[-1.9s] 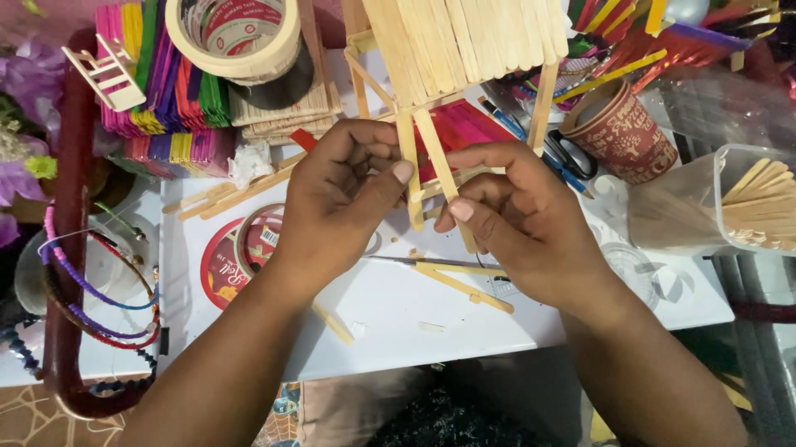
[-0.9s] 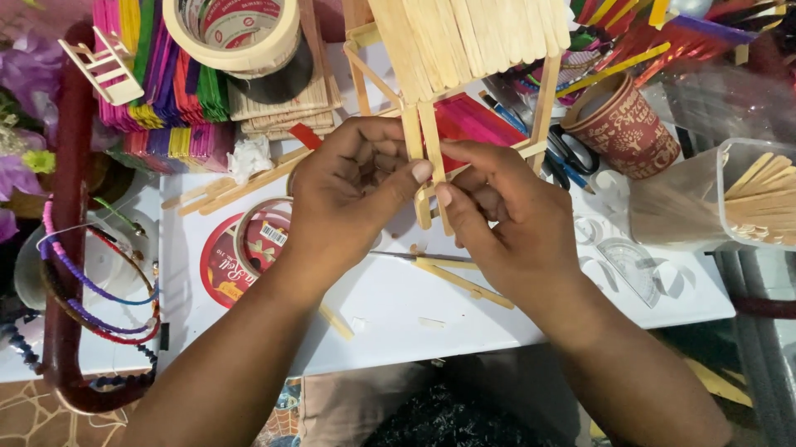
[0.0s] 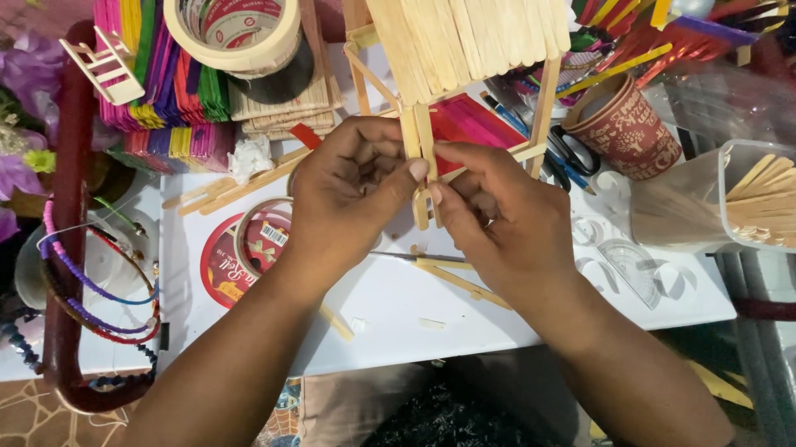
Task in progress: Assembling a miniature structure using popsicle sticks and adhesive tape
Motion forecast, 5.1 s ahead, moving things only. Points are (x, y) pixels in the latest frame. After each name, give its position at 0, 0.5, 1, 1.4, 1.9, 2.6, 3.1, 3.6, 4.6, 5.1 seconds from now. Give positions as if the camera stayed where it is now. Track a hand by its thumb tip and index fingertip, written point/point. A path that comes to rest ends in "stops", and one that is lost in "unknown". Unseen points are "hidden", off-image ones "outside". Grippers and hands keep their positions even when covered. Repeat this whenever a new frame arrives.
right hand: (435, 191)/(439, 150) (437, 160)/(440, 159) (439, 154)/(440, 165) (440, 156)/(437, 164) (437, 156)/(436, 164) (436, 158)/(437, 161) (439, 155)/(441, 163) (438, 156)/(438, 165) (467, 193)/(464, 192) (570, 215)/(565, 188)

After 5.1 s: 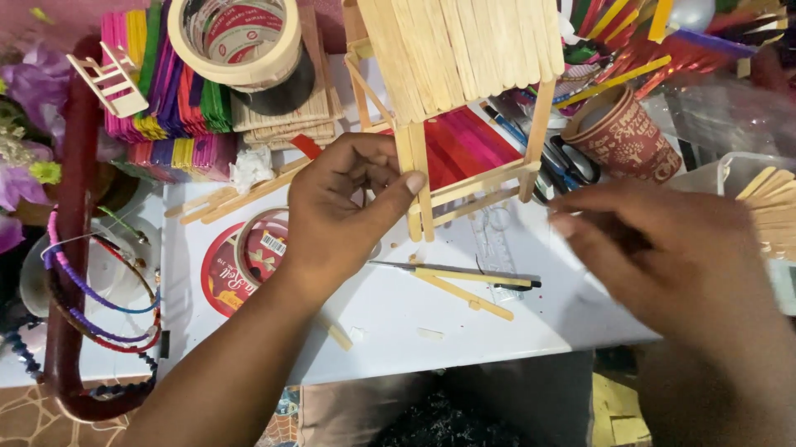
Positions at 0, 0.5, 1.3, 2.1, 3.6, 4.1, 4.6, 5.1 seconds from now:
plain popsicle stick: hidden hidden hidden hidden hidden (535, 243) (510, 236) (458, 185)
right hand: (567, 228)/(562, 201) (767, 171)/(762, 161) (761, 209)/(750, 202) (766, 185)/(753, 196) unknown

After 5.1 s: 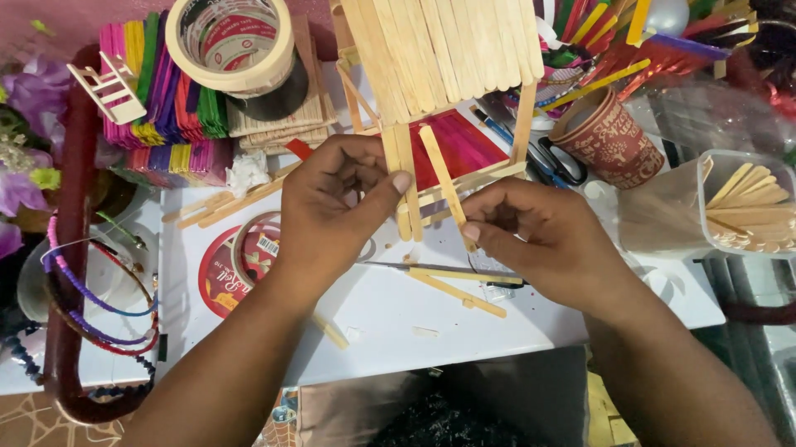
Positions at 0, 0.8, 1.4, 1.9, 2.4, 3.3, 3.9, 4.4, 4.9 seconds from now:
popsicle stick house: (440, 99) (440, 99) (440, 98) (436, 96) (441, 101) (454, 137) (450, 162) stops
plain popsicle stick: (409, 181) (410, 180) (424, 187) (556, 173) (521, 212) (521, 212) hidden hidden hidden
plain popsicle stick: (448, 187) (425, 205) (449, 208) (572, 188) hidden hidden hidden hidden hidden
left hand: (404, 175)/(391, 160) (406, 177)/(393, 160) (404, 174)/(391, 165) (396, 171)/(372, 143) (395, 172)/(357, 111) (367, 153)/(349, 109) (364, 143)/(361, 105) (361, 138)/(356, 107) (351, 135)/(347, 94)
right hand: (467, 231)/(466, 221) (432, 242)/(432, 239) (442, 243)/(453, 240) (557, 226)/(565, 220) (565, 141)/(556, 116) (563, 160)/(558, 115) (544, 153)/(528, 118) (545, 126)/(529, 105) (526, 91)/(508, 54)

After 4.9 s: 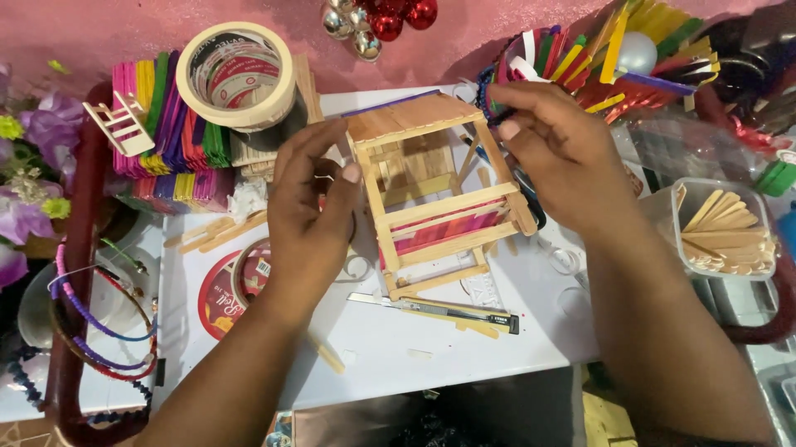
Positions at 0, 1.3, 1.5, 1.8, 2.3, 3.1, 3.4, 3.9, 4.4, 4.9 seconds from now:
thin white tape roll: (265, 273) (265, 273) (265, 273) (265, 273) (271, 269) (265, 261) (363, 218) (394, 156) (293, 149) hidden
right hand: (510, 126)/(493, 92) (558, 140)/(539, 133) (563, 143)/(546, 135) (583, 141)/(577, 162) (592, 143)/(573, 160) (592, 144)/(579, 159) (514, 199)/(504, 158) (466, 135)/(464, 117) (515, 93)/(518, 75) (501, 114)/(497, 108)

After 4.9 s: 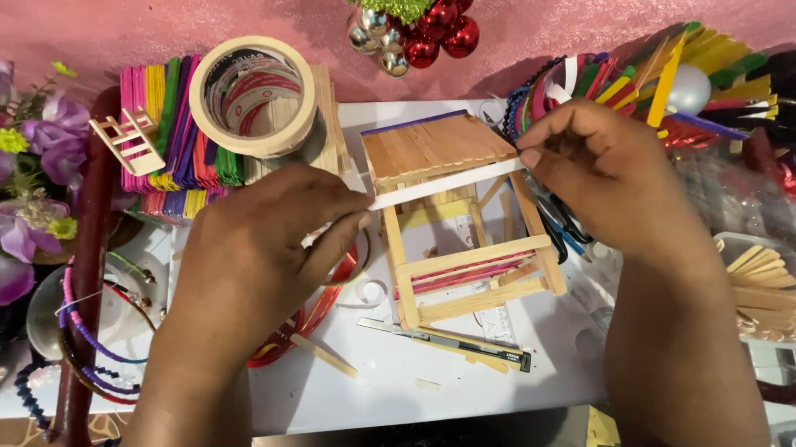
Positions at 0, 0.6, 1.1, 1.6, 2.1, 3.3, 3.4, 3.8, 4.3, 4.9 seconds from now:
thin white tape roll: hidden hidden hidden hidden hidden (297, 217) (296, 214) (300, 195) (307, 280) (312, 282)
left hand: (363, 217)/(367, 206) (363, 210)/(371, 200) (357, 202)/(365, 192) (360, 195)/(368, 191) (355, 189)/(362, 184) (285, 218)/(288, 186) (293, 219)/(281, 174) (283, 192)/(257, 149) (353, 272)/(348, 241) (346, 287)/(328, 254)
right hand: (531, 156)/(528, 151) (547, 162)/(538, 159) (537, 162)/(532, 156) (534, 166)/(530, 159) (532, 160)/(522, 155) (558, 175)/(556, 171) (558, 178)/(552, 175) (529, 203)/(533, 193) (559, 217)/(557, 218) (569, 245)/(567, 240)

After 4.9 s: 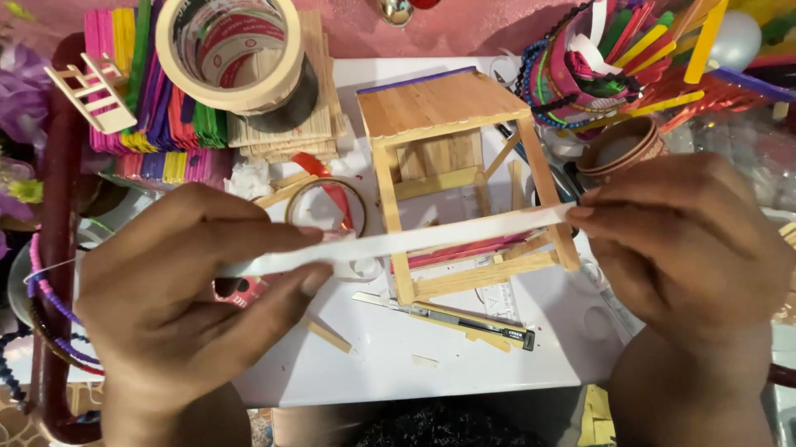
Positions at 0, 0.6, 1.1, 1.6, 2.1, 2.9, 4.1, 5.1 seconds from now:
popsicle stick house: (460, 181) (460, 181) (460, 181) (463, 190) (458, 196) (472, 192) (451, 195) (508, 219)
thin white tape roll: (286, 255) (308, 238) (245, 257) (192, 276) (234, 283) stops
left hand: (327, 262)/(305, 223) (347, 253)/(339, 229) (223, 295)/(216, 252) (174, 292)/(168, 264) (259, 301)/(251, 278) (331, 156)/(320, 83) (390, 171)/(381, 150) (417, 196)/(399, 161)
right hand: (587, 217)/(584, 212) (589, 201)/(572, 207) (616, 180)/(604, 172) (560, 155)/(546, 180) (542, 176)/(518, 193) (601, 221)/(561, 225) (569, 189)/(571, 157) (491, 181)/(489, 139)

